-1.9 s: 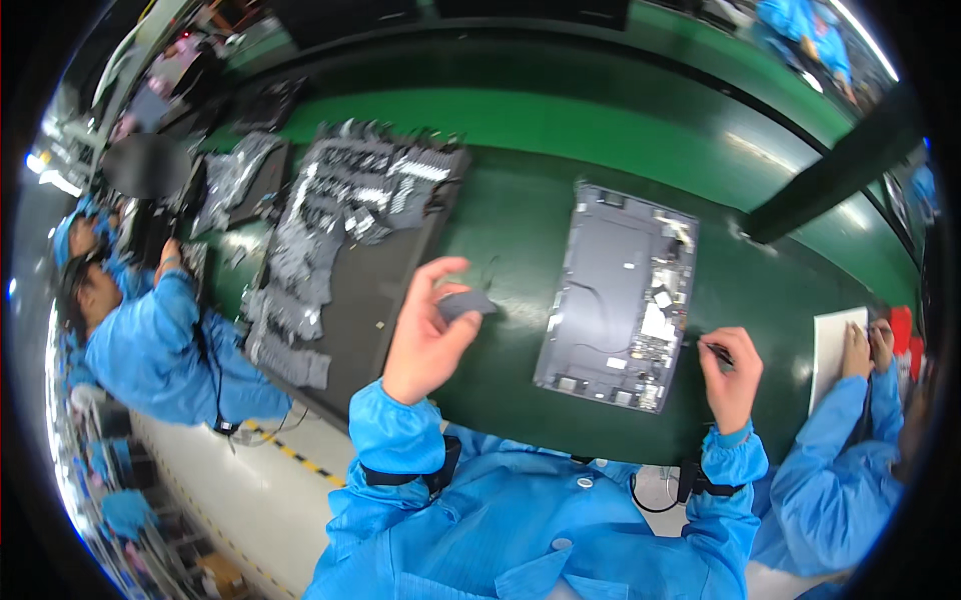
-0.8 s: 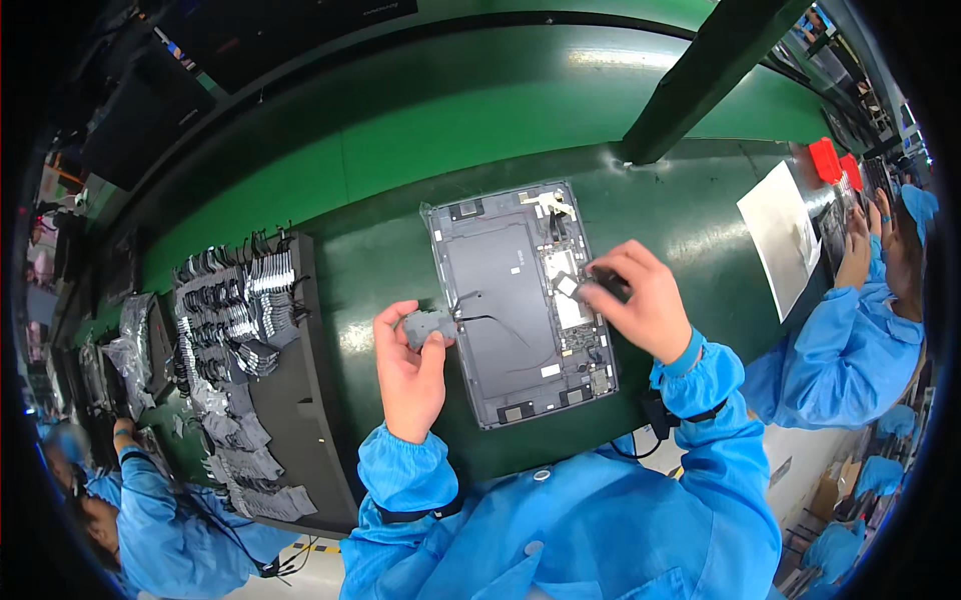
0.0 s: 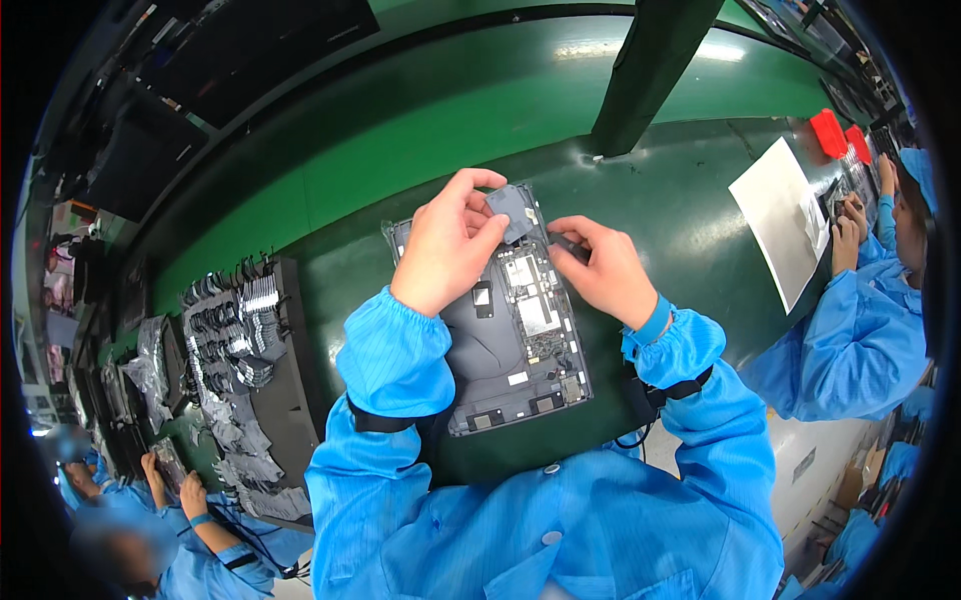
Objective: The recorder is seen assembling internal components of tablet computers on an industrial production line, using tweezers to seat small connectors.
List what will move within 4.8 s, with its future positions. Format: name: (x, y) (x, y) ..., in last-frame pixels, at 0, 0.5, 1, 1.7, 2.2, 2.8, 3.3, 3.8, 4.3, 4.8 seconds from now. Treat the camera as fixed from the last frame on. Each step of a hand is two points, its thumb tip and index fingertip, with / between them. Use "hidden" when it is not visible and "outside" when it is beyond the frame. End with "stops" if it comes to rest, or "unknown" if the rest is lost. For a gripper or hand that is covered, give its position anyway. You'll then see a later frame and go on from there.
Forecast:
black tweezers: (569, 246) (588, 218) (598, 217) (596, 233) (592, 238) (590, 237) (600, 233) stops
left hand: (500, 219)/(495, 185) (504, 229)/(505, 199) (504, 227)/(507, 196) (519, 269)/(519, 259) (528, 277)/(527, 265) (533, 269)/(529, 259) stops
right hand: (552, 250)/(557, 231) (568, 225)/(564, 229) (603, 194)/(581, 215) (583, 234)/(579, 229) (580, 238)/(576, 235) (582, 234)/(578, 231) (584, 235)/(581, 230) unknown

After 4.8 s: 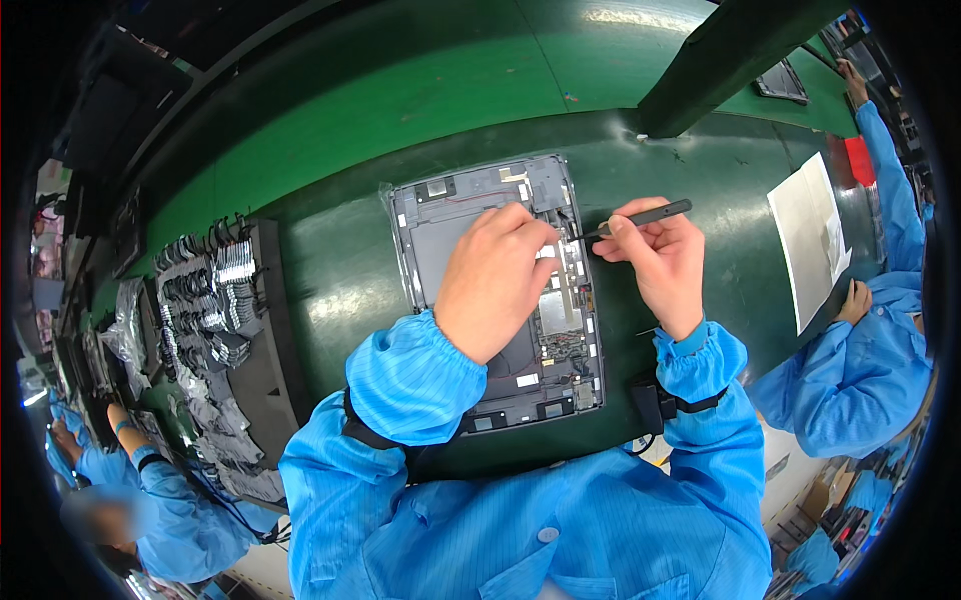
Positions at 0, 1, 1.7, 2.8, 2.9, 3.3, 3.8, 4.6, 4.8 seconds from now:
left hand: (549, 260)/(549, 239) (551, 260)/(549, 238) (549, 260)/(547, 239) (548, 260)/(546, 239) (549, 259)/(547, 240) (549, 260)/(547, 239) (553, 264)/(570, 234) stops

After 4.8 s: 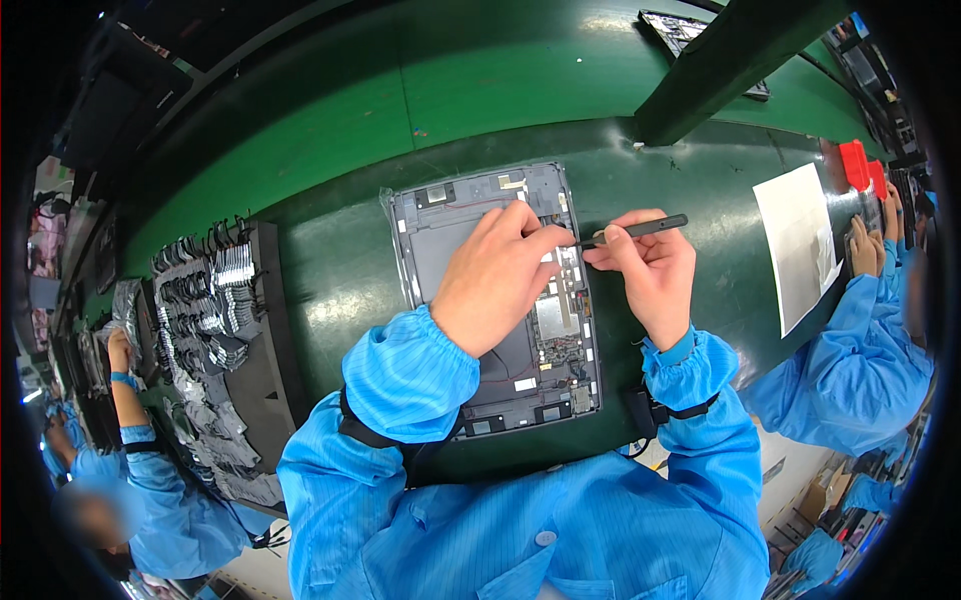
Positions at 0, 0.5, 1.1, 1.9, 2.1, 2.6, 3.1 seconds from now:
black tweezers: (632, 231) (633, 230) (646, 237) (628, 246) (612, 248) (600, 255) (593, 211)
left hand: (550, 269)/(565, 240) (550, 269)/(564, 239) (548, 269)/(567, 237) (551, 267)/(571, 236) (542, 263)/(561, 233) (426, 298)/(408, 284) (437, 297)/(407, 280)
right hand: (609, 229)/(610, 223) (609, 228)/(610, 223) (637, 243)/(620, 221) (630, 264)/(591, 241) (619, 262)/(584, 241) (591, 264)/(588, 248) (571, 237)/(585, 233)

